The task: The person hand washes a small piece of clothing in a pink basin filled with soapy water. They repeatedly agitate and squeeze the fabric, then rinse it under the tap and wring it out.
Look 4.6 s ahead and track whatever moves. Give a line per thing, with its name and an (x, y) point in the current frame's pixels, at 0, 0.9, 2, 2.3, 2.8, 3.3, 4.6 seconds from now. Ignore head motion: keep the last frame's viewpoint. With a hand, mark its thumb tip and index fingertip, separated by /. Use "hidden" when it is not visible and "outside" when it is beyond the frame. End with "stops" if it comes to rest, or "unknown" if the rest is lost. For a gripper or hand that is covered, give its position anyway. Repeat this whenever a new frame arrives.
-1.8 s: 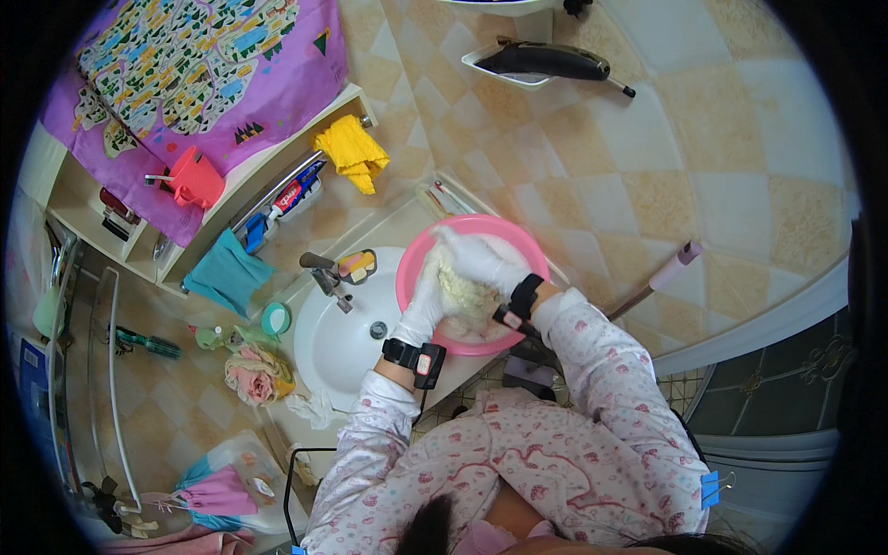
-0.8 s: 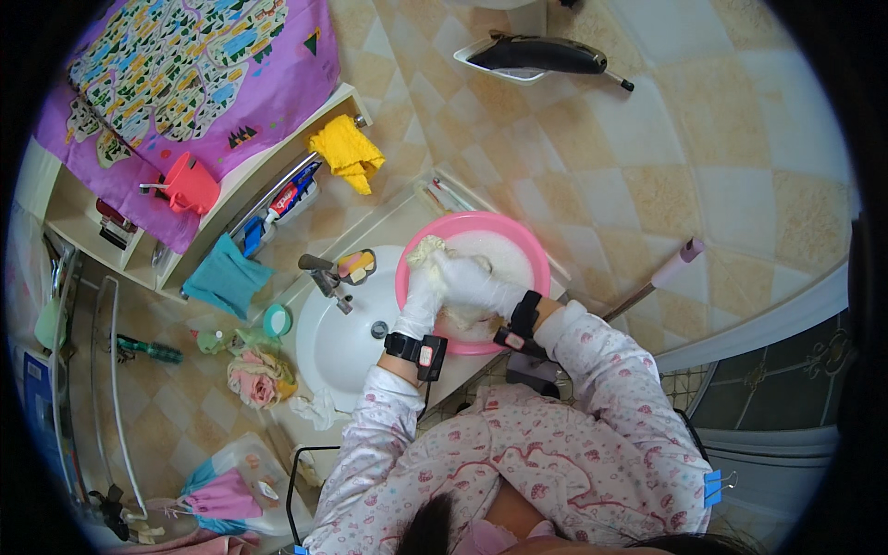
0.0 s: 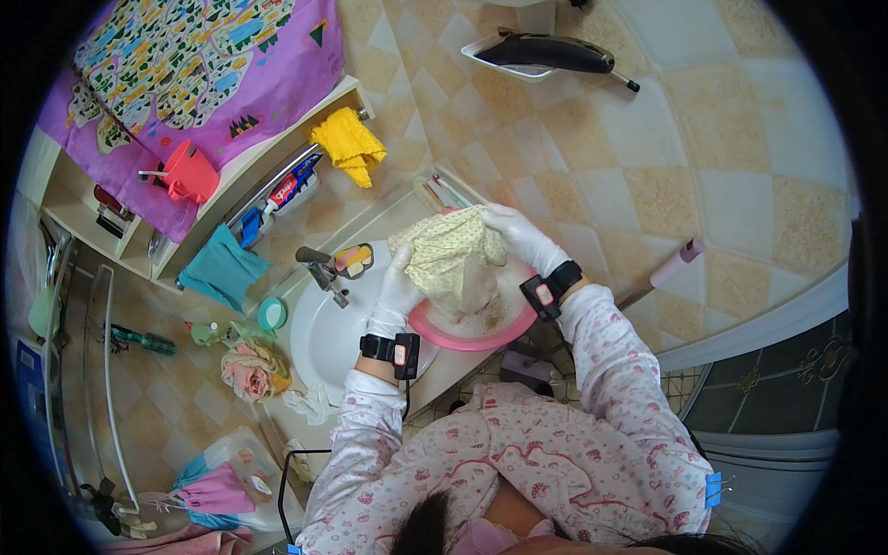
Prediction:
left hand: (409, 244)/(430, 232) (408, 235)/(430, 225) (432, 249)/(445, 242) (430, 247)/(443, 236) (437, 247)/(452, 241) (431, 252)/(441, 250) (442, 257)/(452, 247)
right hand: (479, 215)/(465, 212) (466, 271)/(452, 241) (446, 258)/(442, 248) (440, 258)/(437, 254) (455, 258)/(451, 243) (472, 245)/(467, 230) (441, 276)/(445, 261)

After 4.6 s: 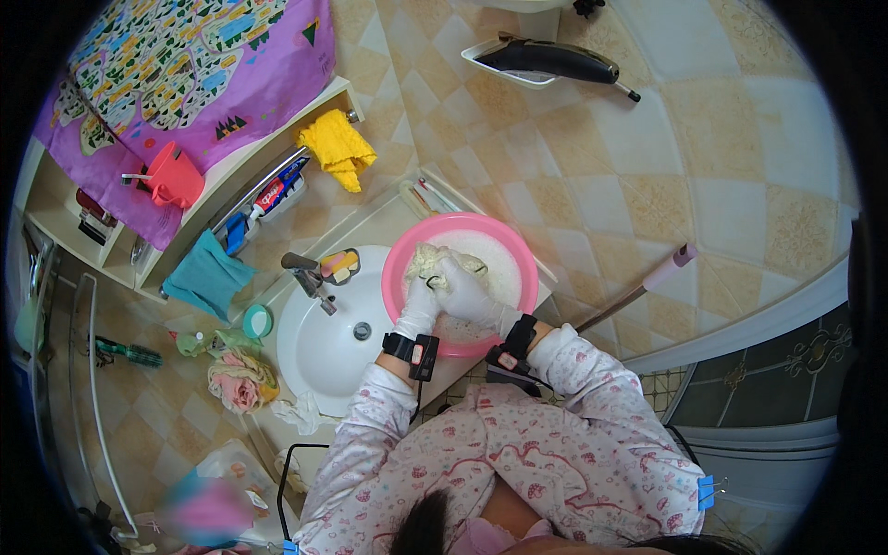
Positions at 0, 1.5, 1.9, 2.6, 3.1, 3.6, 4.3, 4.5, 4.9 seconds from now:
small pale yellow patterned garment: (436, 265) (431, 261) (428, 268) (439, 258) (418, 263) (421, 252) (443, 277) (437, 264) (447, 266)
left hand: (431, 262)/(441, 252) (427, 256)/(435, 248) (413, 256)/(428, 248) (415, 251)/(433, 238) (410, 256)/(428, 247) (436, 255)/(439, 245) (444, 264)/(448, 256) (443, 258)/(440, 247) (453, 261)/(444, 248)
right hand: (431, 281)/(435, 266) (422, 283)/(423, 269) (433, 266)/(432, 256) (448, 251)/(445, 237) (427, 288)/(427, 287) (436, 264)/(435, 246) (440, 282)/(431, 275) (436, 270)/(429, 256) (464, 267)/(453, 244)

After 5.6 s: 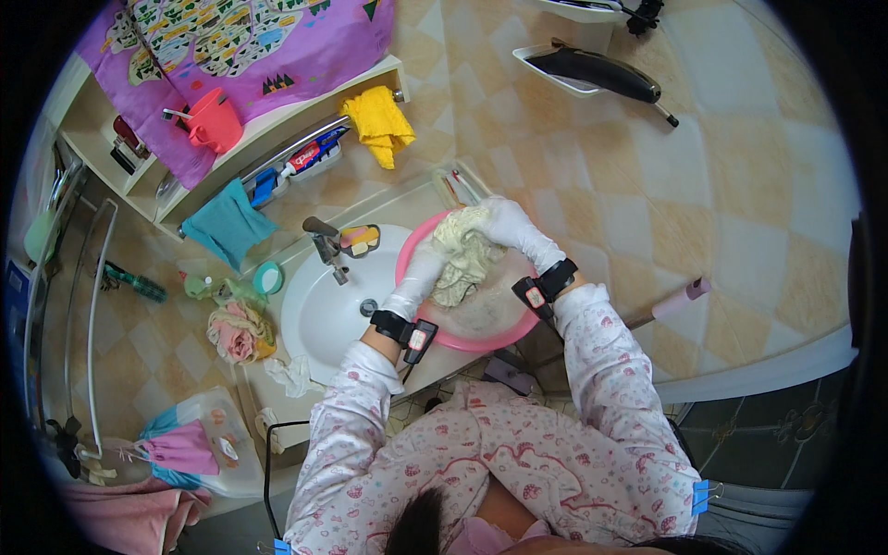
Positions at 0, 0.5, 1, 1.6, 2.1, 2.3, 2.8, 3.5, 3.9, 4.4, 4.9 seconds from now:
small pale yellow patterned garment: (462, 253) (466, 251) (457, 261) (450, 255) (422, 236) (396, 233) (324, 272) (319, 300) (328, 297) (312, 298) (302, 297)
pink plastic basin: (473, 279) (473, 279) (473, 279) (473, 279) (473, 279) (473, 279) (473, 278) (438, 270) (426, 269) (410, 269) (425, 281)
left hand: (462, 246)/(458, 227) (441, 239)/(454, 241) (454, 254)/(464, 244) (432, 246)/(450, 236) (418, 253)/(407, 226) (398, 250)/(381, 222) (330, 283)/(313, 263) (320, 303)/(308, 287) (329, 302)/(321, 287) (314, 301)/(307, 287) (301, 299)/(290, 286)
right hand: (469, 228)/(479, 218) (467, 233)/(464, 223) (455, 254)/(451, 248) (471, 264)/(466, 231) (516, 286)/(513, 274) (535, 291)/(541, 275) (533, 297)/(541, 287) (520, 249)/(527, 239) (504, 240)/(512, 230) (481, 228)/(491, 214) (483, 231)/(488, 232)

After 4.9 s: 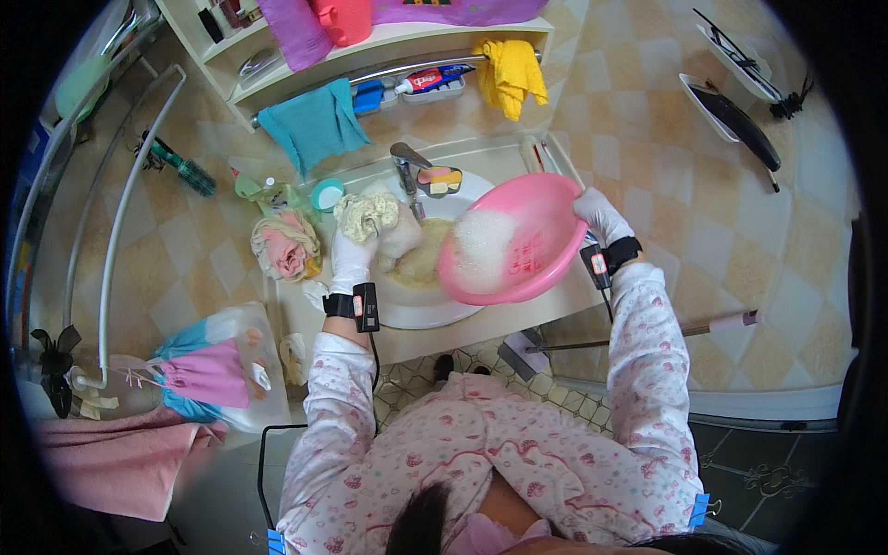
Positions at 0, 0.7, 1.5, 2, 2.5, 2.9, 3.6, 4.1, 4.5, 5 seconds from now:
small pale yellow patterned garment: (375, 222) (358, 225) (368, 226) (380, 235) (385, 237) (376, 235) (371, 232) (379, 234) (377, 246) (377, 242)
pink plastic basin: (513, 239) (515, 227) (483, 258) (504, 226) (465, 219) (478, 204) (515, 232) (523, 238) (531, 240) (536, 239)
left hand: (374, 224)/(364, 208) (362, 228)/(350, 208) (372, 232)/(366, 216) (382, 237)/(375, 220) (386, 241)/(384, 221) (377, 236)/(374, 224) (375, 238)/(369, 221) (385, 241)/(374, 222) (378, 246)/(376, 226) (378, 252)/(372, 231)
right hand: (573, 207)/(574, 210) (582, 236)/(591, 228) (553, 266)/(556, 259) (555, 187)/(566, 175) (482, 162)/(485, 155) (500, 158)/(504, 142) (581, 216)/(593, 211) (584, 248)/(587, 246) (591, 244)/(595, 242) (595, 244)/(606, 244)

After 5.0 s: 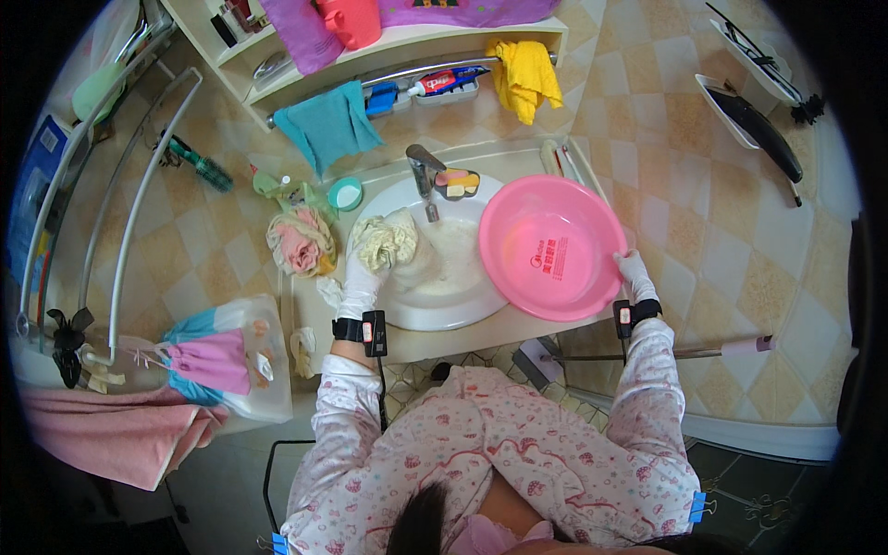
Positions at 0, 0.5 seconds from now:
small pale yellow patterned garment: (388, 243) (414, 239)
left hand: (389, 253)/(383, 232) (403, 243)/(406, 226)
right hand: (613, 255)/(625, 255) (468, 245)/(455, 246)

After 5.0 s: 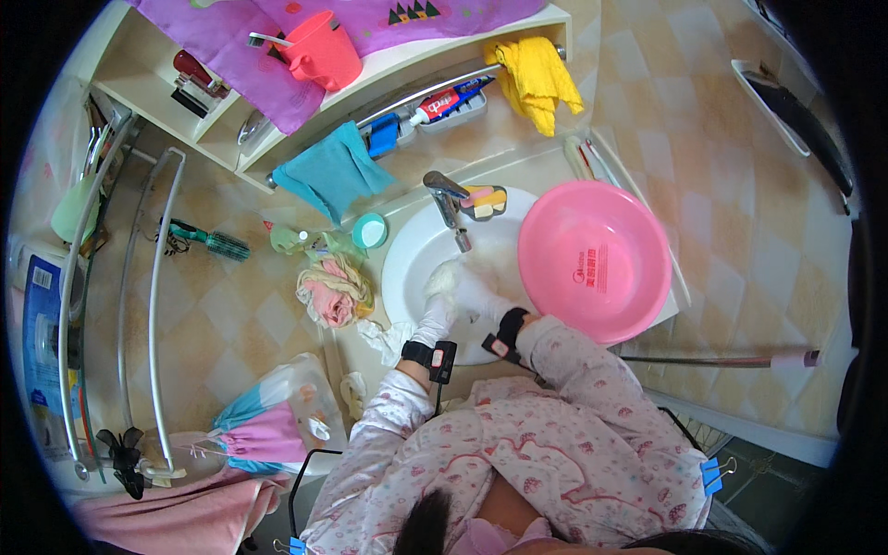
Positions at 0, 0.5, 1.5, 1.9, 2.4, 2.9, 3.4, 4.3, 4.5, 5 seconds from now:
small pale yellow patterned garment: (447, 279) (461, 289) (459, 279) (449, 280) (456, 283) (443, 271) (440, 266) (437, 257) (429, 255) (430, 249)
left hand: (445, 279)/(454, 274) (440, 273)/(457, 268) (437, 267)/(456, 261) (440, 267)/(452, 261) (441, 271)/(454, 264) (433, 256)/(447, 252) (448, 254)/(449, 252) (427, 250)/(427, 237) (425, 246)/(426, 235) (444, 239)/(440, 240)
right hand: (450, 264)/(443, 267) (457, 266)/(453, 267) (458, 269)/(454, 254) (444, 280)/(440, 273) (445, 271)/(439, 265) (437, 293)/(434, 276) (438, 292)/(431, 271) (445, 282)/(448, 229) (452, 289)/(453, 233) (436, 267)/(441, 246)

